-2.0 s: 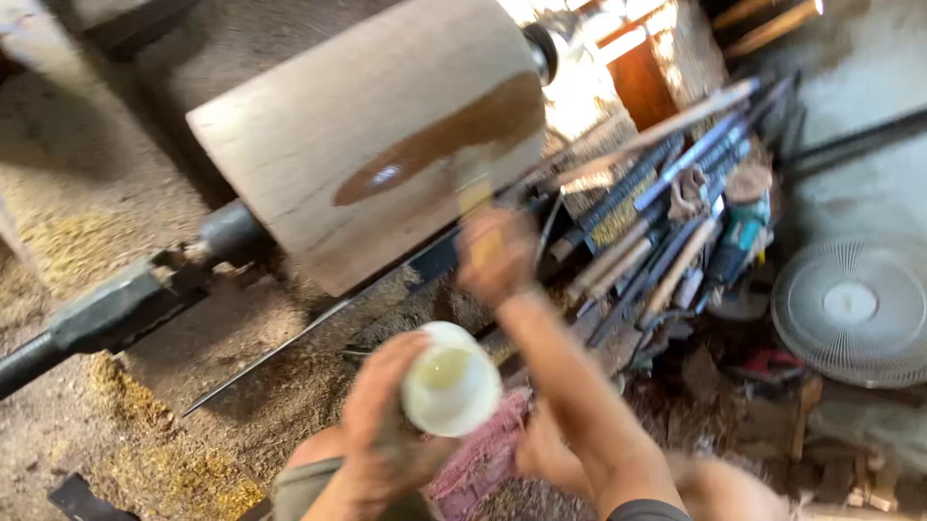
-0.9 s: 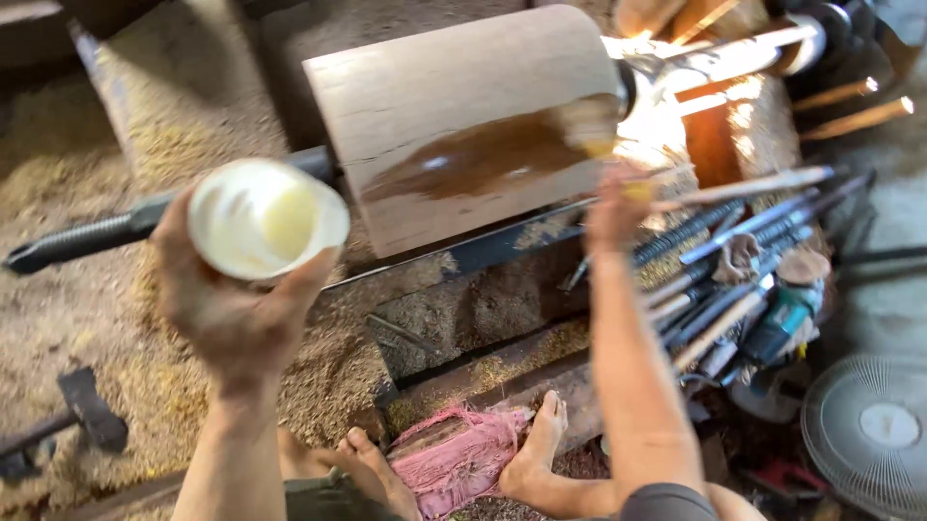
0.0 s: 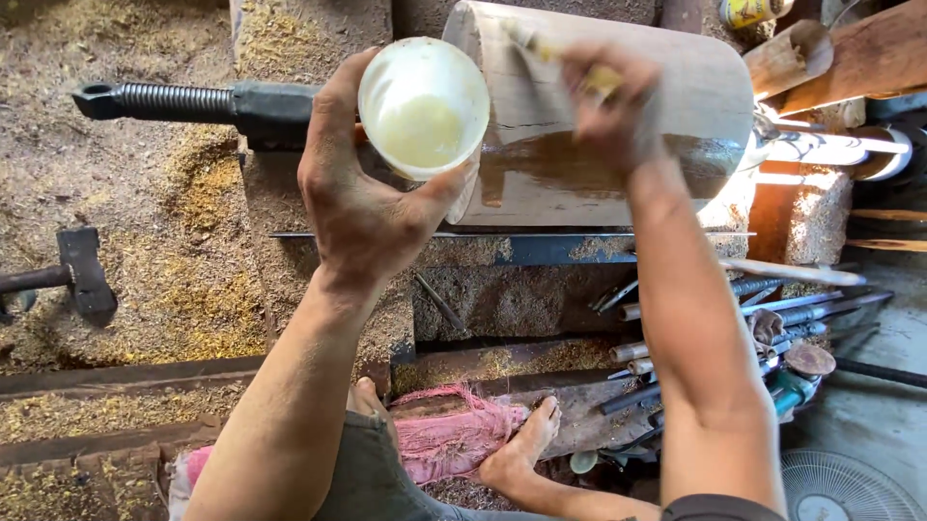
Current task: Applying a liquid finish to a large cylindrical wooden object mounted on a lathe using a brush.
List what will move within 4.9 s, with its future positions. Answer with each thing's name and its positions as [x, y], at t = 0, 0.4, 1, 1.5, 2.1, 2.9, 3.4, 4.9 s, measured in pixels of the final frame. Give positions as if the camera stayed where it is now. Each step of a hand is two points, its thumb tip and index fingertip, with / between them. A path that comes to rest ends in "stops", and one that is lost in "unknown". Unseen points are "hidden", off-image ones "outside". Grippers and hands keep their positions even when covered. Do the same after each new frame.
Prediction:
white plastic cup: [423, 110] [423, 109] [477, 161] [533, 188] [461, 130] [402, 104] [410, 92] [426, 80]
yellow-handled paintbrush: [565, 61] [539, 213] [592, 274] [577, 191] [756, 149] [804, 178] [580, 126] [535, 87]
left hand: [465, 152]/[371, 64] [456, 148]/[378, 67] [471, 197]/[463, 112] [518, 213]/[542, 143] [474, 173]/[434, 97] [435, 138]/[378, 60] [448, 130]/[385, 45] [461, 115]/[403, 36]
right hand: [564, 98]/[550, 105] [557, 222]/[548, 231] [612, 290]/[609, 286] [575, 187]/[574, 183] [763, 142]/[764, 146] [815, 178]/[805, 177] [584, 132]/[584, 130] [525, 102]/[520, 98]

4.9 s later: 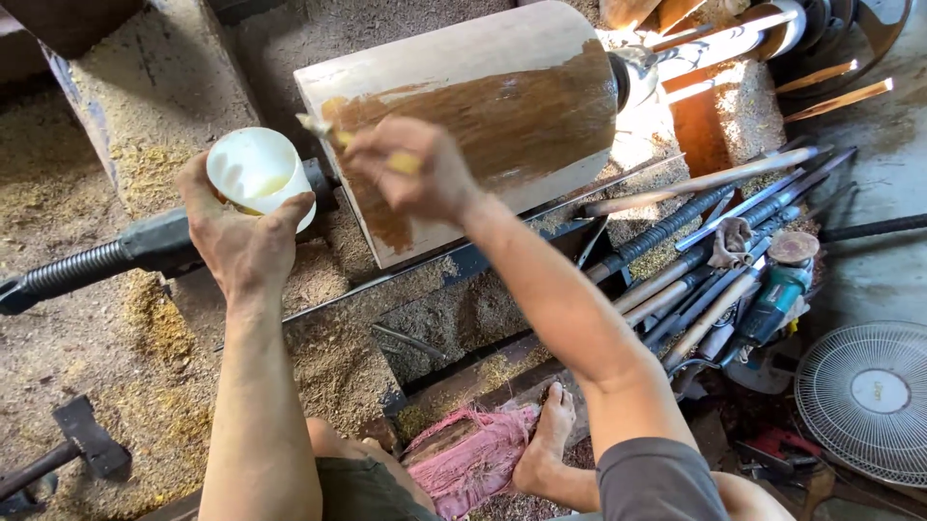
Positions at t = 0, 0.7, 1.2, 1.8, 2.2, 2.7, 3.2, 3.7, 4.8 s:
white plastic cup: [259, 177] [232, 189] [233, 182] [248, 187] [280, 191] [293, 203] [406, 258] [410, 239] [327, 214]
yellow-handled paintbrush: [356, 143] [400, 140] [370, 154] [442, 168] [472, 214] [483, 227] [520, 266] [503, 233] [574, 212]
left hand: [308, 191]/[220, 150] [280, 200]/[184, 164] [283, 202]/[186, 158] [300, 212]/[210, 164] [321, 221]/[246, 172] [332, 233]/[265, 178] [404, 293]/[411, 229] [417, 277]/[392, 209] [359, 242]/[302, 181]
right hand: [353, 160]/[349, 157] [398, 166]/[393, 171] [396, 195]/[397, 197] [457, 208]/[445, 205] [487, 225]/[483, 227] [475, 262]/[474, 262] [537, 259]/[535, 259] [518, 236]/[515, 228] [578, 219]/[576, 218]

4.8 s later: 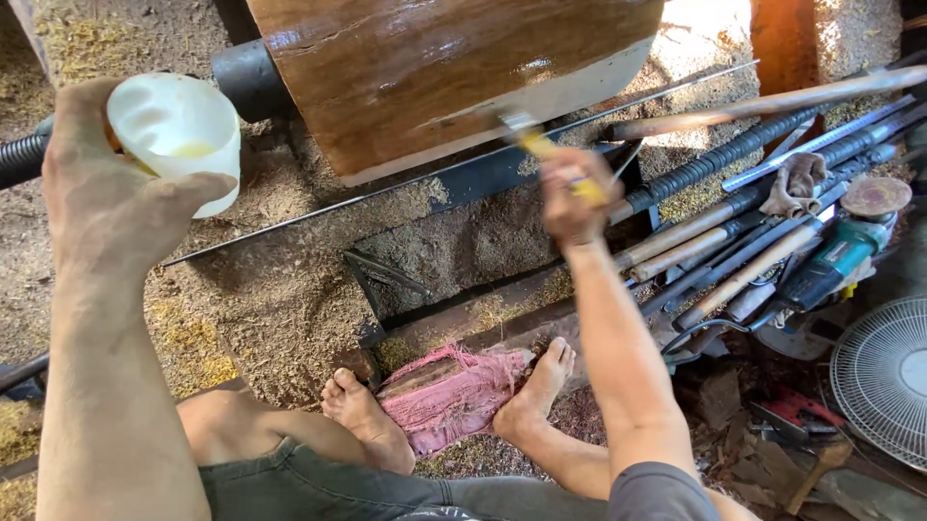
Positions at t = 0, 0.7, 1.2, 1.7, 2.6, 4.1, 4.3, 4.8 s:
white plastic cup: [177, 140] [197, 127] [206, 125] [177, 143] [195, 127] [143, 123] [162, 112] [161, 109]
yellow-handled paintbrush: [550, 152] [479, 161] [401, 209] [704, 105] [364, 241] [512, 122] [628, 47] [660, 66]
left hand: [229, 180]/[132, 92] [250, 173]/[143, 75] [249, 176]/[172, 101] [215, 191]/[211, 180] [244, 179]/[161, 95] [207, 173]/[79, 70] [223, 162]/[95, 62] [215, 160]/[99, 65]
right hand: [554, 162]/[554, 161] [492, 174]/[485, 179] [421, 242]/[405, 236] [715, 120]/[711, 114] [392, 264]/[375, 260] [532, 135]/[530, 140] [654, 56]/[649, 64] [662, 68]/[665, 62]

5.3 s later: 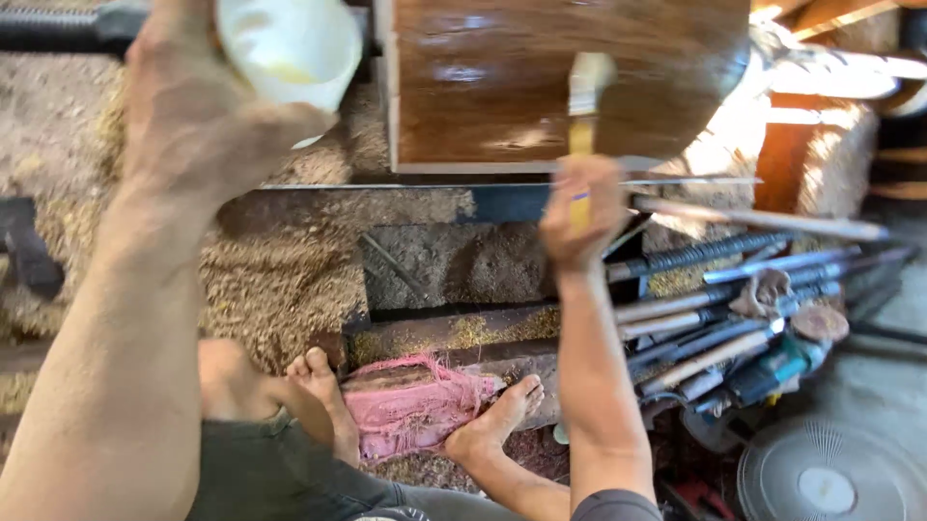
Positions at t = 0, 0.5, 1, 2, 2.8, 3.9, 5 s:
white plastic cup: [290, 55] [241, 39] [188, 50] [170, 111] [301, 64] [431, 145] [253, 31]
yellow-handled paintbrush: [582, 137] [765, 96] [545, 64] [566, 109] outside [496, 145] [447, 76]
left hand: [325, 121]/outside [281, 101]/outside [236, 116]/[160, 14] [234, 173]/[105, 30] [331, 128]/outside [386, 180]/[426, 80] [287, 99]/outside
right hand: [574, 169]/[565, 166] [743, 101]/[743, 96] [553, 82]/[555, 64] [495, 145]/[517, 139] [509, 28]/[536, 2] [489, 143]/[493, 135] [455, 108]/[440, 98]

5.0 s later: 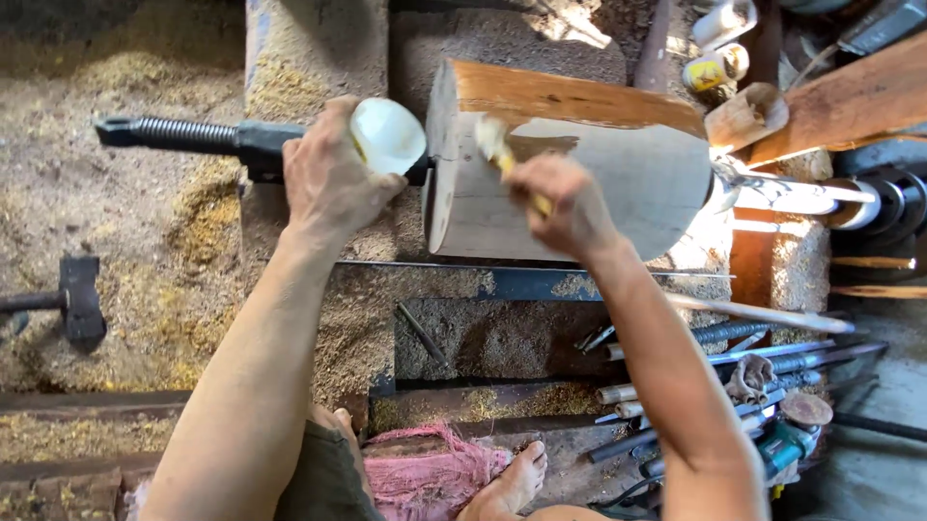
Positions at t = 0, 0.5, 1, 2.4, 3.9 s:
white plastic cup: [385, 137] [383, 129] [403, 121] [400, 135] [552, 213]
yellow-handled paintbrush: [514, 169] [509, 75] [493, 152] [727, 167] [611, 225]
left hand: [397, 180]/[352, 102] [390, 172]/[349, 93] [417, 165]/[375, 89] [429, 167]/[383, 97] [534, 249]/[556, 180]
right hand: [517, 190]/[509, 183] [504, 85]/[495, 79] [504, 160]/[500, 155] [725, 172]/[723, 166] [606, 225]/[601, 219]

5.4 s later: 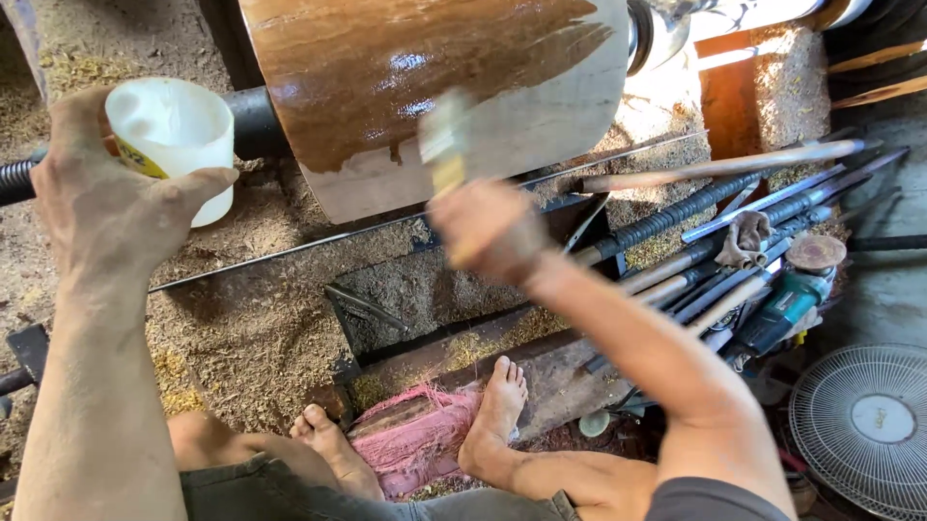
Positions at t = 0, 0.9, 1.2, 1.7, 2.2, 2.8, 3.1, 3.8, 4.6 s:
white plastic cup: [171, 145] [159, 140] [150, 146] [151, 144] [119, 160] [119, 162] [176, 147] [178, 155] [351, 197]
yellow-handled paintbrush: [449, 177] [444, 191] [577, 112] [431, 144] [600, 27] [471, 28] outside [694, 9] [617, 125]
left hand: [217, 181]/[117, 113] [209, 179]/[113, 117] [205, 177]/[101, 111] [205, 177]/[96, 108] [172, 191]/[51, 124] [178, 188]/[60, 124] [219, 195]/[110, 107] [222, 200]/[120, 119] [344, 238]/[331, 146]
right hand: [448, 216]/[440, 208] [442, 235]/[441, 223] [590, 120]/[580, 132] [446, 164]/[440, 164] [603, 15]/[599, 28] outside/[505, 15] outside outside/[707, 7] [628, 133]/[629, 128]

